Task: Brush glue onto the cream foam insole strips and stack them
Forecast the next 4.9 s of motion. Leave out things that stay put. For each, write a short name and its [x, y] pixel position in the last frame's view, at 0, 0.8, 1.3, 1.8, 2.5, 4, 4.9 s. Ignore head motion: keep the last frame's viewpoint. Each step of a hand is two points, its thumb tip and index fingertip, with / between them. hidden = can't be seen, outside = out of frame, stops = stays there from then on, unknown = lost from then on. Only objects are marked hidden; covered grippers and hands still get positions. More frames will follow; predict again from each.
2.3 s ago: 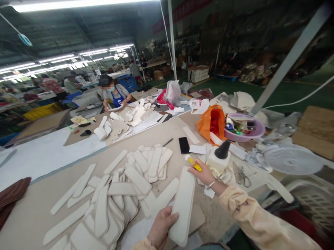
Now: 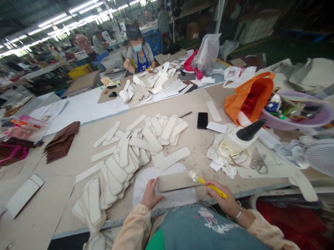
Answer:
yellow glue brush: [210, 185] [212, 192] [223, 194] [221, 196] [221, 193] [239, 206] [243, 204]
left hand: [162, 197]/[159, 178] [163, 189]/[164, 179] [155, 167]/[158, 165] [162, 193]/[166, 192] [170, 194]/[173, 187] [175, 207]/[176, 202] [175, 206]/[177, 204]
right hand: [209, 190]/[205, 186] [209, 193]/[209, 189] [218, 196]/[216, 190] [217, 198]/[213, 192] [217, 196]/[214, 193] [235, 210]/[232, 205] [239, 207]/[236, 203]

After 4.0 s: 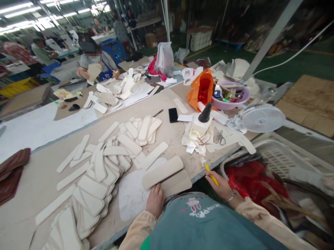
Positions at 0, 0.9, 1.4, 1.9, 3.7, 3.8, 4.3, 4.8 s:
yellow glue brush: [210, 173] [212, 170] [205, 166] [180, 161] [174, 159] [175, 159] [157, 175] [150, 180]
beige insole backing strip: [163, 172] [163, 172] [168, 166] [169, 167] [159, 173] [159, 173] [159, 173] [161, 171]
beige insole backing strip: [176, 184] [174, 177] [173, 172] hidden hidden hidden hidden hidden
left hand: [163, 198]/[163, 193] [163, 196]/[164, 194] [155, 175]/[159, 169] [163, 184]/[158, 169] unknown
right hand: [208, 178]/[206, 175] [210, 174]/[208, 172] [204, 170]/[201, 167] [181, 177]/[181, 168] [179, 170]/[173, 165] [178, 170]/[174, 165] [156, 183]/[157, 181] [151, 182]/[148, 182]

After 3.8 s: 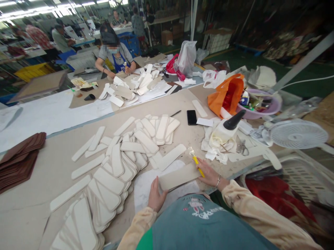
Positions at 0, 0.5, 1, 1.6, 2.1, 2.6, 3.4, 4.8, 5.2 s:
yellow glue brush: [198, 165] [185, 180] [176, 184] [200, 173] [190, 179] [191, 182] [199, 175] [187, 179] [187, 176]
left hand: [165, 190]/[158, 176] [167, 192]/[162, 177] stops
right hand: [201, 176]/[196, 171] [185, 189]/[185, 187] [177, 186]/[173, 185] [199, 174]/[196, 174] [190, 180]/[187, 180] [191, 183]/[188, 183] [199, 180]/[197, 178] [185, 180]/[182, 179] [186, 177]/[182, 176]

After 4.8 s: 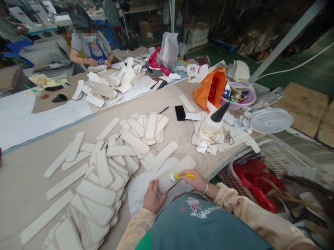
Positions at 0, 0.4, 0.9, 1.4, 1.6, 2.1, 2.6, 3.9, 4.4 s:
yellow glue brush: [183, 176] [182, 174] [196, 170] [189, 176] [204, 165] [192, 169] [220, 162] [214, 163] [199, 159]
cream foam strip: hidden hidden hidden hidden hidden [166, 155] [166, 155] [190, 181] [176, 174]
left hand: [164, 192]/[158, 179] [164, 190]/[158, 179] [163, 190]/[159, 179] [164, 190]/[159, 180] [164, 190]/[160, 179] [163, 192]/[157, 179] [157, 171]/[154, 166] [176, 192]/[176, 199] [161, 190]/[156, 189]
right hand: [181, 177]/[178, 178] [181, 174]/[178, 174] [197, 173]/[193, 171] [189, 177]/[185, 177] [202, 168]/[197, 166] [191, 171]/[186, 171] [218, 163]/[213, 159] [210, 167]/[214, 167] [196, 164]/[198, 164]

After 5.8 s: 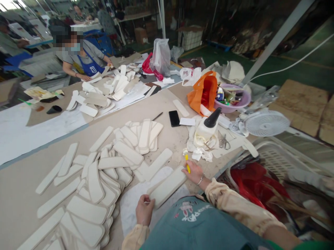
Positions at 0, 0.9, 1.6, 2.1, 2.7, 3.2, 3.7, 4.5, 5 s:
yellow glue brush: [187, 162] [186, 171] [206, 172] [210, 171] [215, 169] [229, 156] [234, 154] [234, 150] [194, 163]
beige insole backing strip: [168, 189] [163, 182] [170, 177] [177, 176] [181, 177] [187, 170] [192, 179] [199, 179] [176, 187]
cream foam strip: [168, 187] [162, 176] [168, 172] [175, 172] [179, 172] [186, 167] [191, 176] [199, 176] [176, 186]
left hand: [154, 199]/[150, 199] [147, 172]/[144, 165] [140, 161]/[137, 158] [143, 161]/[137, 158] [141, 163]/[143, 160] [158, 177]/[155, 169] [163, 190]/[162, 182] [179, 195]/[177, 190] [158, 197]/[159, 201]
right hand: [184, 169]/[186, 168] [184, 183]/[189, 177] [201, 183]/[207, 176] [205, 179]/[211, 175] [212, 176]/[216, 171] [222, 164]/[227, 159] [227, 161]/[234, 159] [228, 157]/[233, 154] [192, 170]/[193, 167]

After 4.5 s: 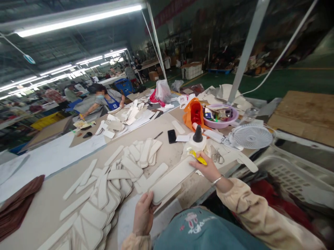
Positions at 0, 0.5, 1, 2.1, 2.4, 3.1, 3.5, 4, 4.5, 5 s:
yellow glue brush: [198, 157] [180, 173] [169, 178] [187, 174] [193, 177] [195, 177] [197, 155] [196, 153] [197, 161] [197, 157]
beige insole backing strip: [172, 181] [164, 196] [158, 199] [156, 196] [142, 146] [144, 151] stops
cream foam strip: [172, 179] [164, 195] [158, 197] [157, 194] [142, 145] [144, 150] stops
beige insole backing strip: [171, 195] [171, 195] [171, 195] [171, 195] [171, 195] [171, 195] [165, 197] [164, 197] stops
left hand: [154, 193]/[155, 191] [147, 203]/[147, 207] [145, 203]/[145, 210] [140, 191]/[138, 200] [129, 147]/[130, 151] [145, 183]/[143, 176] [150, 214]/[151, 196] [148, 214]/[147, 198] [147, 214]/[145, 198] [147, 216]/[145, 201]
right hand: [192, 163]/[198, 160] [178, 180]/[179, 178] [169, 187]/[167, 186] [184, 179]/[185, 178] [189, 181]/[191, 181] [193, 177]/[192, 175] [194, 155]/[194, 155] [193, 154]/[193, 154] [196, 163]/[193, 162] [196, 158]/[194, 156]

